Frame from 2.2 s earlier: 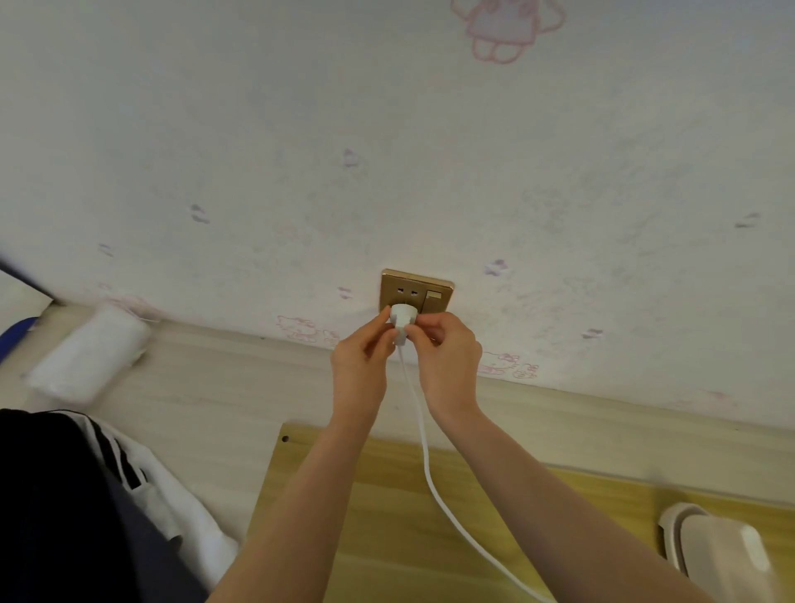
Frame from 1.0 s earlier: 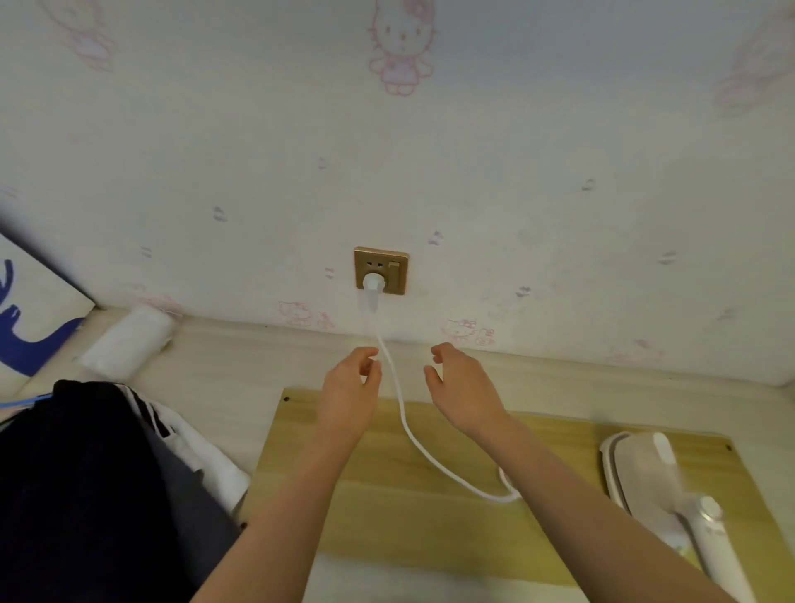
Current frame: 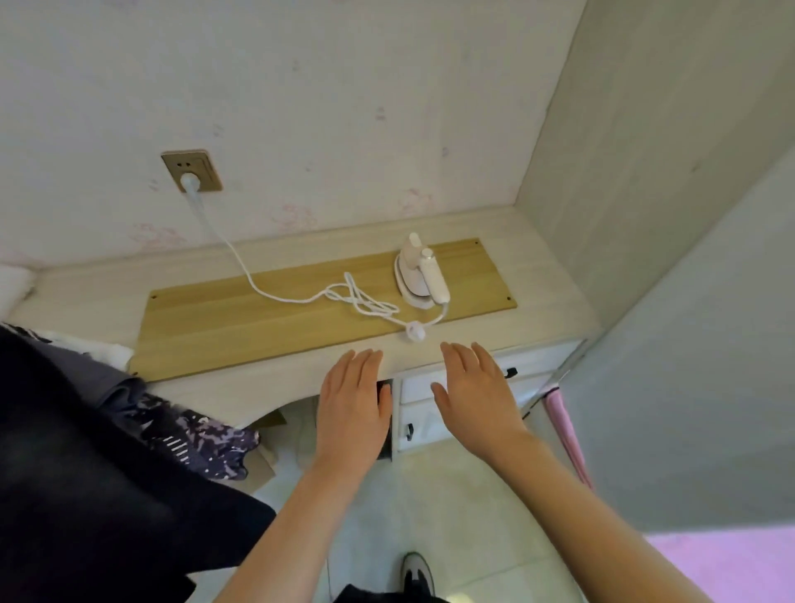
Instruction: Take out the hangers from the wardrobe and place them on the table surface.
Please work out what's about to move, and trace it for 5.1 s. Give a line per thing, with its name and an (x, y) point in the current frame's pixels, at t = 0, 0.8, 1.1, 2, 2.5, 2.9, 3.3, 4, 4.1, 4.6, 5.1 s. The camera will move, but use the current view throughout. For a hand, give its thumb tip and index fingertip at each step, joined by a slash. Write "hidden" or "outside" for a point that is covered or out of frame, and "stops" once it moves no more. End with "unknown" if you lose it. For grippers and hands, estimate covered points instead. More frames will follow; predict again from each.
bunch of pink and yellow hangers: hidden hidden hidden hidden hidden (599, 20) (599, 20) (599, 20) (599, 20) (614, 4) (603, 38)
left hand: (382, 390)/(374, 358) outside/(489, 546) outside outside outside outside outside outside outside outside outside
right hand: (434, 381)/(447, 342) outside outside outside outside outside outside outside outside outside outside

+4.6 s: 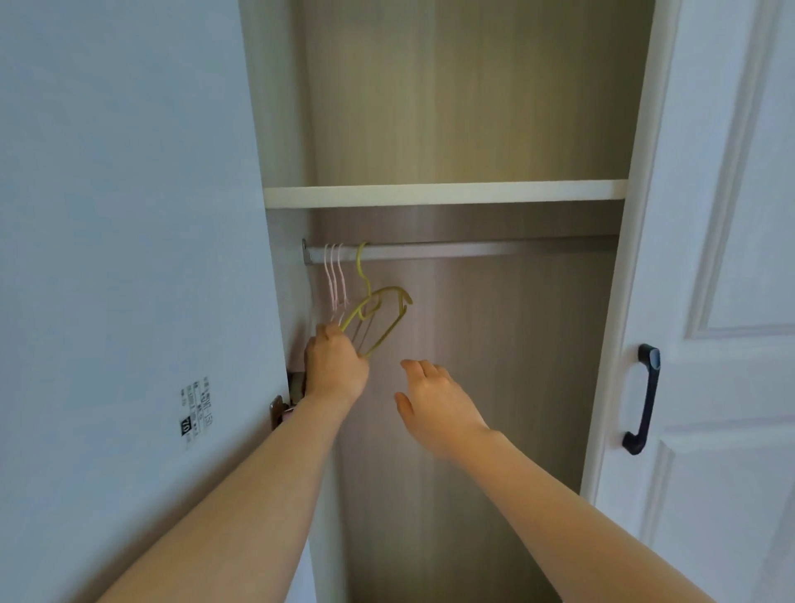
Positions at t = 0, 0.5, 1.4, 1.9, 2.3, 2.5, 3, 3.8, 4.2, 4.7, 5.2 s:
bunch of pink and yellow hangers: (360, 317) (366, 337) (375, 338) (395, 329) (397, 330) (397, 325) (414, 336) (440, 503) outside outside outside
left hand: (351, 355)/(336, 331) (357, 324)/(352, 324) (353, 325)/(361, 323) (372, 303)/(378, 300) (374, 320)/(383, 316) (372, 316)/(383, 312) (382, 329)/(393, 324) (454, 550)/(458, 527) outside outside outside
right hand: (400, 392)/(405, 362) (401, 354)/(411, 342) (391, 346)/(391, 357) (414, 323)/(407, 334) (424, 319)/(419, 331) (428, 319)/(423, 331) (458, 354)/(462, 370) outside outside outside unknown

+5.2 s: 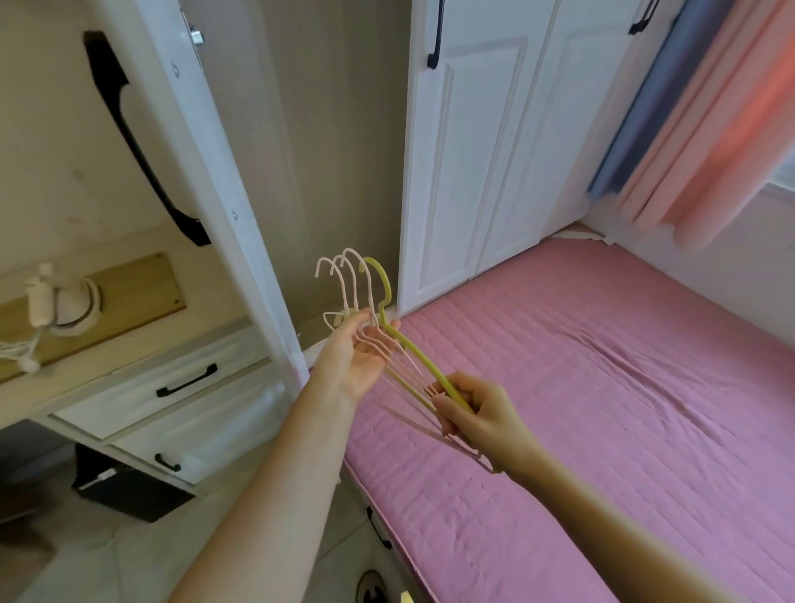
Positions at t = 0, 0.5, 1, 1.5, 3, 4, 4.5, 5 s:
bunch of pink and yellow hangers: (395, 356) (445, 483) outside outside (86, 424) (117, 273) (155, 250) (177, 248)
left hand: (378, 313)/(379, 312) (452, 479)/(452, 454) outside outside (34, 400)/(52, 394) (73, 210)/(47, 192) (86, 194)/(96, 200) (106, 227)/(103, 223)
right hand: (440, 399)/(433, 405) (508, 575)/(504, 574) outside/(423, 592) outside (41, 443)/(31, 462) (90, 277)/(83, 289) (132, 262)/(130, 260) (152, 260)/(155, 262)

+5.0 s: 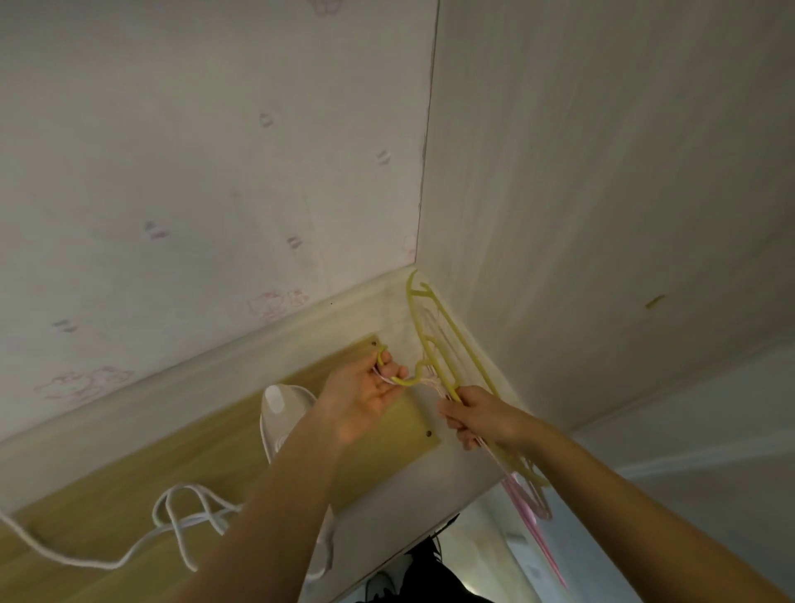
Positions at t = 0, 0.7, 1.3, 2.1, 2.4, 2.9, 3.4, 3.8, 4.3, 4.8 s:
bunch of pink and yellow hangers: (455, 373) (449, 358) (457, 356) (444, 356) (445, 356) (440, 355) (443, 367) stops
left hand: (380, 355)/(391, 362) (386, 375)/(398, 379) (384, 378)/(402, 373) (386, 389)/(374, 387) (376, 389)/(373, 387) (369, 392)/(371, 384) (376, 402)/(373, 391) (413, 449)/(412, 416) (510, 554)/(515, 514) outside
right hand: (437, 403)/(452, 415) (445, 401)/(455, 413) (457, 396)/(463, 413) (446, 387)/(455, 403) (448, 390)/(450, 399) (446, 393)/(445, 393) (462, 413)/(462, 398) (482, 490)/(485, 457) outside/(614, 558) outside

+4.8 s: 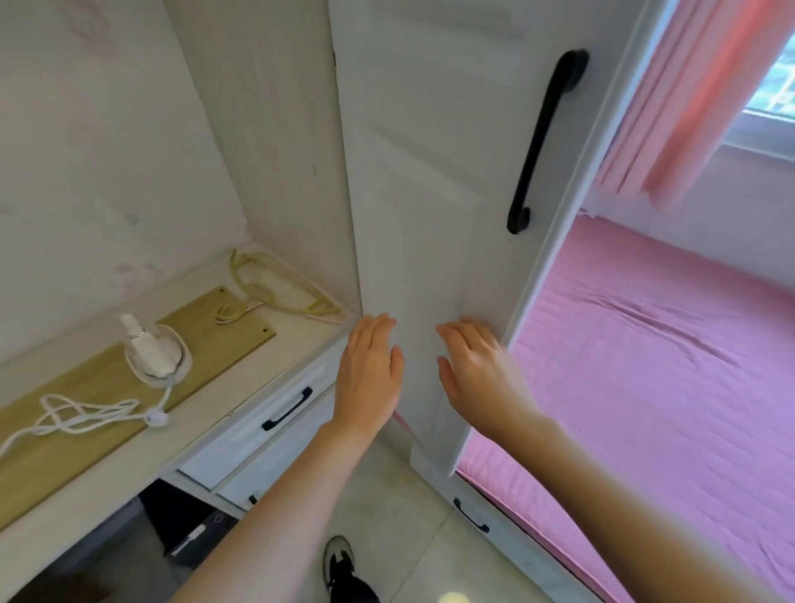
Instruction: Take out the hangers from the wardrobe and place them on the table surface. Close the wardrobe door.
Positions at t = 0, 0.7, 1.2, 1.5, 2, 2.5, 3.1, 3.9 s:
white wardrobe door with black handle: (460, 162) (460, 162) (460, 162) (460, 162) (460, 162) (460, 162) (460, 162) (405, 48)
left hand: (392, 346)/(391, 318) (527, 200)/(509, 133) (541, 183)/(523, 112) (562, 173)/(553, 100) (598, 140)/(595, 82) (567, 127)/(577, 71) (476, 105)/(484, 66) (445, 98)/(459, 62)
right hand: (446, 363)/(446, 333) (535, 269)/(554, 255) (539, 242)/(552, 224) (559, 230)/(568, 212) (596, 177)/(603, 161) (587, 139)/(586, 128) (513, 116)/(538, 91) (446, 117)/(470, 95)

